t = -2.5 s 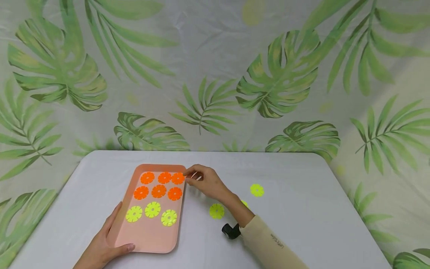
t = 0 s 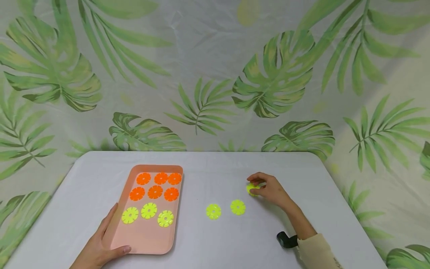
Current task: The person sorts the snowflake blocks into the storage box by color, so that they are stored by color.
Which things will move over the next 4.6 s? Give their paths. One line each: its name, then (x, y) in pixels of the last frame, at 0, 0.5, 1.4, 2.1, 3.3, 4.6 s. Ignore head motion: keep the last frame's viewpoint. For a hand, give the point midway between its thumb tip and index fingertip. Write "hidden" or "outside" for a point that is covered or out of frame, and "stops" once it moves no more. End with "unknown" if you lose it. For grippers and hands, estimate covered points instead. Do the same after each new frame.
yellow-green snowflake block: (253, 189) (253, 190) (252, 189) (240, 185) (206, 186) (175, 203)
right hand: (251, 185) (256, 190) (255, 188) (243, 183) (210, 184) (180, 200)

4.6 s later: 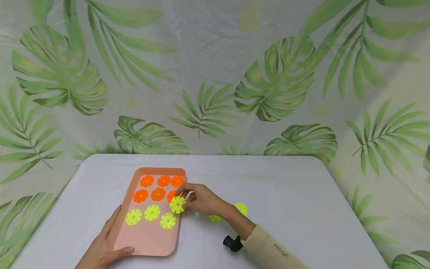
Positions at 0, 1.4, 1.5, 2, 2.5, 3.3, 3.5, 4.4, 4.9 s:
yellow-green snowflake block: (177, 205) (161, 232) (161, 233) (161, 237) stops
right hand: (182, 202) (165, 227) (165, 229) (166, 231) (166, 227) (175, 212) (183, 207) (198, 209) (197, 215)

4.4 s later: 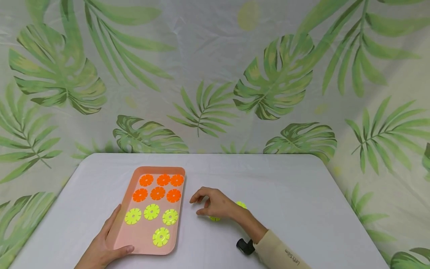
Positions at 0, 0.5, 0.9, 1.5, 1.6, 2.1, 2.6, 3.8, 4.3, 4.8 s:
yellow-green snowflake block: (214, 217) (214, 217) (214, 217) (214, 217) (214, 217) (215, 212) (215, 210) (195, 205) (181, 208) (170, 210)
right hand: (197, 207) (196, 214) (197, 218) (207, 208) (210, 207) (220, 212) (218, 210) (197, 203) (185, 205) (176, 207)

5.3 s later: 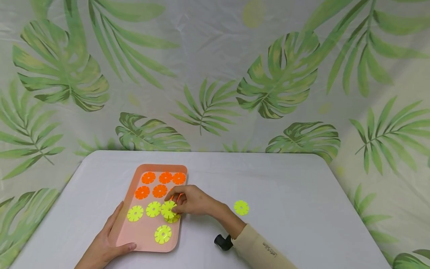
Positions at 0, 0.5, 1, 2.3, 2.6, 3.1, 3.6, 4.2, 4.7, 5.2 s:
yellow-green snowflake block: (169, 210) (162, 211) (153, 216) (147, 231) stops
right hand: (173, 206) (166, 208) (158, 212) (151, 226) (152, 223) (161, 210) (178, 198) (193, 194) (204, 196) (214, 197)

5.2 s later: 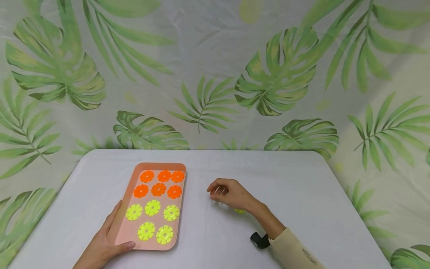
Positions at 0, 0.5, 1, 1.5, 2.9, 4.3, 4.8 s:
yellow-green snowflake block: (240, 210) (240, 210) (240, 210) (240, 210) (240, 204) (215, 199) (207, 200)
right hand: (213, 195) (218, 197) (228, 199) (235, 199) (241, 202) (218, 196) (210, 196)

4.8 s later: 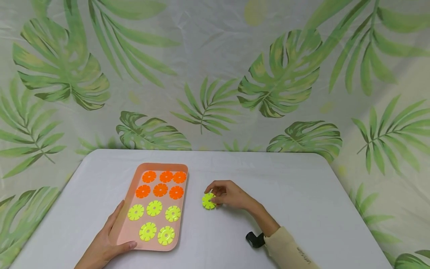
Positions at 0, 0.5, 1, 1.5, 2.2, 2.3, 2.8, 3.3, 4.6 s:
yellow-green snowflake block: (209, 201) (199, 199) (189, 196) (175, 196) (157, 202) (155, 204) (145, 213) (134, 223) (133, 222)
right hand: (211, 197) (203, 196) (193, 193) (180, 193) (163, 198) (161, 200) (150, 208) (139, 218) (139, 223)

